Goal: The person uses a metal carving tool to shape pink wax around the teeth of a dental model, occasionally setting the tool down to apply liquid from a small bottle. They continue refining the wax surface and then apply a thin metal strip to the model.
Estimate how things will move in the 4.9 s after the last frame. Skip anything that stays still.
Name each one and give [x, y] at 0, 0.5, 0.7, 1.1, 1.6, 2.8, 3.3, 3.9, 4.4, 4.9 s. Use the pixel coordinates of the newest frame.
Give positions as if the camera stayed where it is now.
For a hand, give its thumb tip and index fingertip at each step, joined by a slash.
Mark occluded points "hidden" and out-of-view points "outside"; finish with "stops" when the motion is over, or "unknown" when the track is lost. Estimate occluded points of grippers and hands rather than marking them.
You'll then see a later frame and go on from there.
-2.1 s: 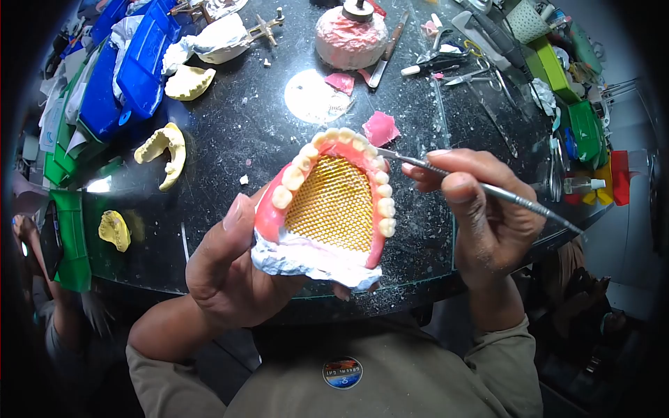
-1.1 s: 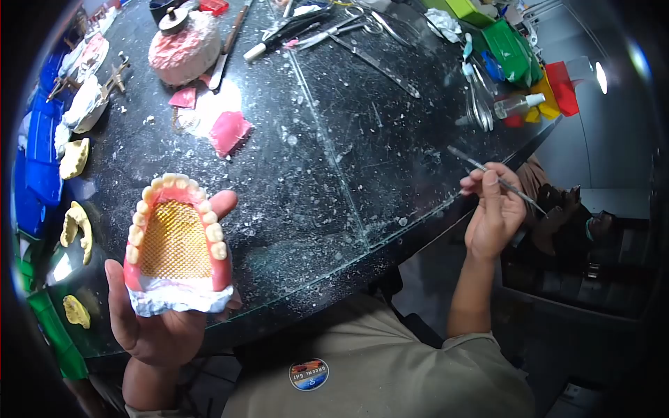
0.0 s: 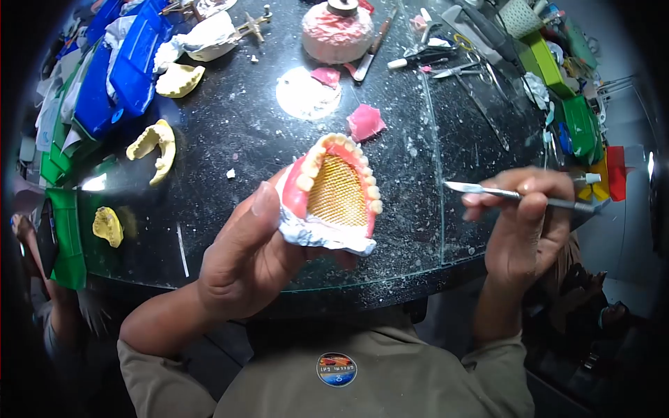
denture model with gold mesh: [332, 194] [326, 191] [326, 189] hidden hidden [324, 186] [311, 188] [327, 191] stops
metal wax carving tool: [523, 196] [461, 148] [462, 154] [458, 160] [457, 160] [522, 133] [544, 238] [545, 232] [462, 122] [458, 145]
right hand: [540, 208]/[527, 181] [460, 142]/[442, 136] [447, 152]/[435, 144] [429, 158]/[427, 145] [422, 164]/[423, 145] [538, 146]/[515, 115] [541, 228]/[539, 223] [543, 222]/[539, 215] [453, 112]/[424, 108] [438, 142]/[421, 131]

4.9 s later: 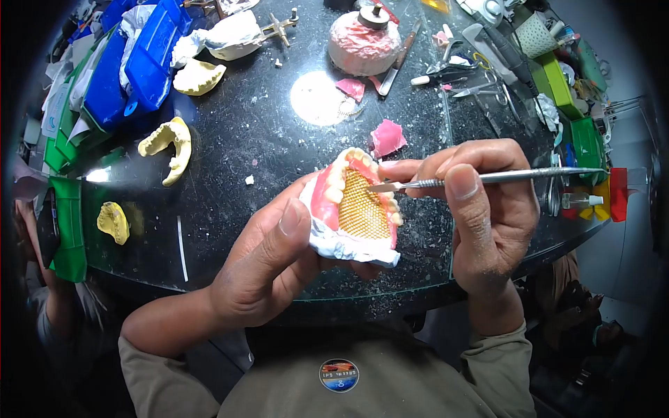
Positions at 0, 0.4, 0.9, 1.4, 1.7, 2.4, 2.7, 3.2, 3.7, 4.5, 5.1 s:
denture model with gold mesh: [355, 208] [356, 208] [356, 208] [357, 210] [355, 211] [351, 212] [329, 215] [336, 215] [365, 217] [360, 215] [359, 213]
metal wax carving tool: [487, 178] [486, 179] [483, 176] [484, 178] [485, 178] [578, 202] [542, 262] [542, 257] [535, 215] [485, 193] [482, 195]
right hand: [470, 174]/[454, 161] [464, 175]/[447, 164] [459, 174]/[446, 160] [463, 175]/[450, 163] [463, 180]/[450, 163] [590, 210]/[578, 197] [542, 255]/[539, 250] [541, 248]/[538, 243] [558, 228]/[540, 199] [471, 201]/[458, 177] [469, 204]/[456, 179]

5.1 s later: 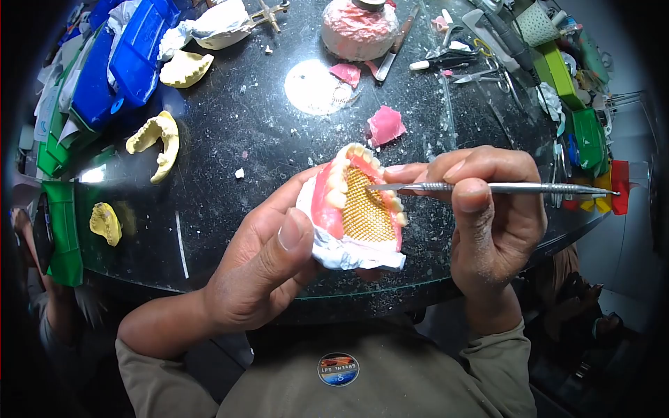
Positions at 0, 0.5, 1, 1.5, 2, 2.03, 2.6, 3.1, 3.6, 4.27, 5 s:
denture model with gold mesh: [356, 208] [356, 207] [356, 208] [355, 207] [340, 211] [338, 208] [335, 195] [348, 198] [341, 192] stops
metal wax carving tool: [492, 188] [494, 188] [493, 189] [496, 188] [575, 232] [570, 235] [551, 246] [574, 208] [496, 149] [493, 155] [491, 155]
left hand: [285, 192]/[346, 164] [288, 192]/[345, 161] [286, 189]/[343, 162] [280, 188]/[344, 162] [246, 191]/[317, 160] [243, 187]/[316, 159] [244, 179]/[331, 156] [271, 187]/[343, 158] [251, 167]/[335, 150] stops
right hand: [479, 199]/[463, 170] [479, 201]/[460, 168] [479, 201]/[463, 168] [484, 199]/[464, 167] [577, 225]/[571, 218] [572, 228]/[566, 221] [550, 236]/[545, 232] [595, 217]/[580, 192] [491, 146]/[464, 130] [467, 155]/[452, 138] [467, 155]/[448, 138]

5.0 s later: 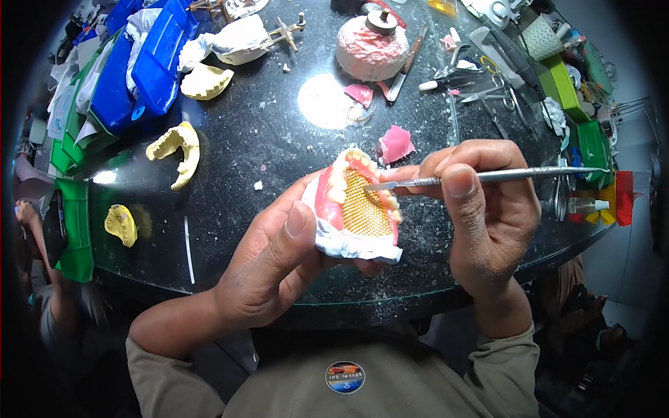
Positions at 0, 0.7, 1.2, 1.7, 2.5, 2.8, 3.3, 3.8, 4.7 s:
denture model with gold mesh: [356, 206] [357, 207] [356, 207] [355, 207] [341, 207] [340, 206] [365, 217] [358, 211] hidden
metal wax carving tool: [487, 176] [490, 178] [513, 172] [520, 188] [546, 270] [545, 266] [559, 232] [485, 178] [483, 182]
left hand: [285, 185]/[351, 169] [285, 187]/[351, 170] [286, 185]/[346, 168] [282, 185]/[345, 171] [268, 190]/[339, 167] [271, 189]/[336, 165] [287, 202]/[352, 172] [286, 187]/[356, 170] unknown
right hand: [465, 176]/[450, 160] [465, 179]/[453, 162] [526, 170]/[494, 154] [550, 192]/[513, 169] [542, 260]/[542, 255] [541, 256]/[540, 251] [575, 241]/[565, 216] [484, 180]/[460, 165] [460, 183]/[452, 169]

